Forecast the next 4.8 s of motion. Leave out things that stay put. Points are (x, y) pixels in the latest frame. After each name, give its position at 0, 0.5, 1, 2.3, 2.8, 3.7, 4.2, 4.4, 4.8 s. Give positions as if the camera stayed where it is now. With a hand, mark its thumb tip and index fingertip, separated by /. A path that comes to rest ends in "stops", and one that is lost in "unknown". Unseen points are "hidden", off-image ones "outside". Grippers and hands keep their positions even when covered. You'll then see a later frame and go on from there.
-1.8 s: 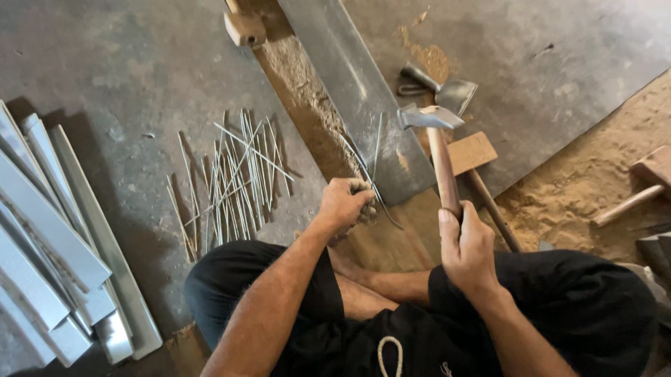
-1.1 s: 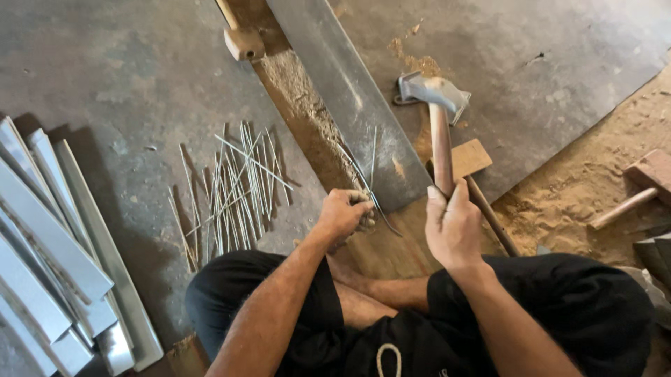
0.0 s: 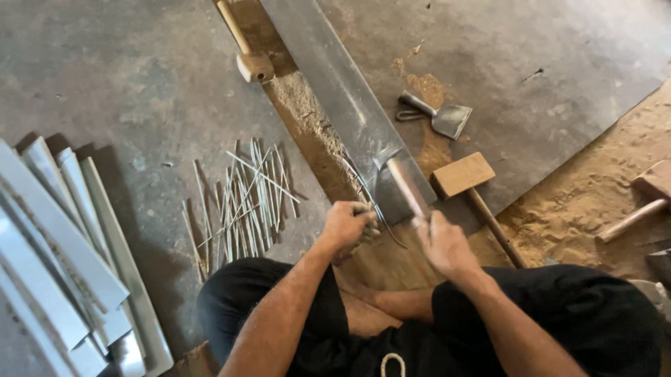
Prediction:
metal hammer with wooden handle: (406, 186) (430, 208) (425, 206) (425, 175) (438, 171) (403, 197) (400, 176) (415, 149) (424, 137)
thin bent metal wire rod: (388, 227) (388, 227) hidden (367, 186) (367, 188) (370, 182) (382, 172) (388, 167) (373, 172)
left hand: (370, 213)/(373, 215) (366, 226)/(356, 222) (389, 225)/(374, 222) (342, 210)/(339, 209) (338, 212)/(336, 214) (349, 201)/(347, 198) (366, 201)/(384, 191) (380, 222)/(380, 212) (362, 206)/(360, 203)
right hand: (421, 220)/(430, 224) (429, 229)/(429, 246) (424, 227)/(423, 244) (436, 205)/(445, 212) (438, 210)/(448, 215) (420, 230)/(436, 233) (385, 216)/(391, 210) (379, 186)/(391, 182) (424, 164)/(431, 166)

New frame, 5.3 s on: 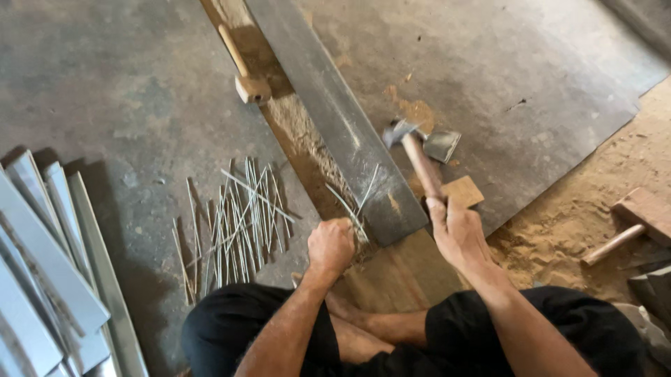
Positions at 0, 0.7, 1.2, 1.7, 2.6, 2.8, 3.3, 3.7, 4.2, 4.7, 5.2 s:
metal hammer with wooden handle: (421, 168) (422, 170) (409, 181) (414, 179) (412, 172) (403, 167) (398, 177) (412, 176) (412, 203) (418, 219) (428, 216)
thin bent metal wire rod: (367, 193) (366, 193) (367, 193) (367, 190) (363, 192) (365, 190) (365, 190) (368, 188) (375, 184) (384, 174) (390, 170)
left hand: (353, 229)/(348, 232) (354, 230)/(348, 230) (358, 221)/(355, 220) (357, 223)/(358, 226) (359, 225)/(361, 234) (359, 226)/(361, 234) (360, 225)/(361, 232) (361, 223)/(362, 228) (369, 218)/(370, 222) (377, 211)/(376, 218) (381, 214)/(380, 217)
right hand: (432, 201)/(437, 204) (423, 208)/(431, 213) (421, 219)/(432, 225) (420, 210)/(432, 210) (420, 198)/(425, 197) (414, 202)/(424, 210) (412, 203)/(425, 208) (420, 208)/(433, 216) (426, 234)/(441, 240) (432, 248)/(446, 252) (435, 250)/(451, 254)

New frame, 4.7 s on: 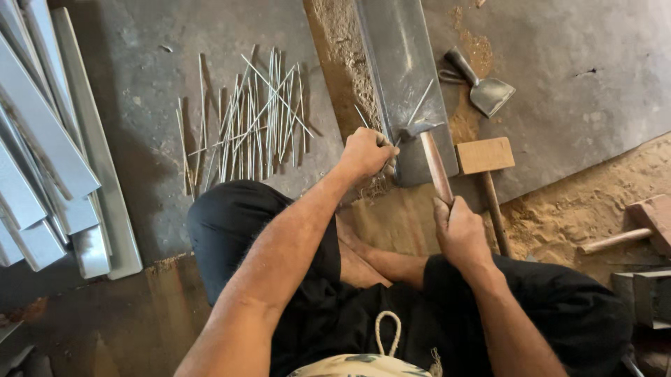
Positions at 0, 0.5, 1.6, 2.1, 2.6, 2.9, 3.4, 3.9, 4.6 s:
metal hammer with wooden handle: (436, 170) (449, 169) (466, 154) (450, 184) (446, 185) (460, 161) (462, 128) (499, 117) (473, 126)
thin curved metal wire rod: (364, 120) (364, 120) (364, 120) (370, 132) (322, 108) (366, 119) (386, 123) (390, 125) (394, 124)
left hand: (395, 151)/(391, 158) (398, 154)/(395, 157) (340, 154)/(339, 155) (360, 130)/(360, 128) (286, 106)/(285, 107) (335, 127)/(333, 121) (345, 135)/(343, 135) (335, 141)/(340, 142) (350, 140)/(349, 139)
right hand: (441, 201)/(452, 209) (445, 204)/(458, 211) (457, 174)/(453, 188) (444, 207)/(438, 225) (439, 206)/(434, 223) (454, 187)/(453, 194) (457, 167)/(465, 171) (475, 166)/(476, 168) (463, 161)/(468, 163)

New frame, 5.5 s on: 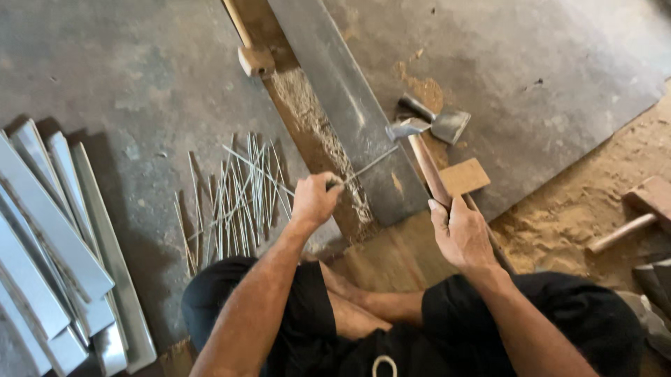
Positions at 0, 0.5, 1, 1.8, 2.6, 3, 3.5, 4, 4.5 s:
metal hammer with wooden handle: (430, 173) (406, 185) (411, 184) (422, 167) (412, 146) (425, 192) (418, 181) (414, 156) (423, 141)
thin curved metal wire rod: (369, 165) (376, 166) (373, 168) (382, 221) (385, 160) (369, 175) stops
left hand: (342, 186)/(340, 185) (350, 183)/(349, 182) (345, 188)/(346, 190) (346, 203)/(356, 199) (377, 228)/(377, 227) (372, 221)/(369, 224) (374, 220)/(371, 222) (375, 221)/(372, 226) (376, 224)/(373, 228)
right hand: (433, 203)/(445, 207) (420, 220)/(436, 226) (424, 215)/(438, 218) (414, 213)/(431, 212) (387, 180)/(397, 181) (429, 232)/(437, 231) (419, 217)/(431, 218) (420, 194)/(431, 198) (417, 174)/(430, 175)

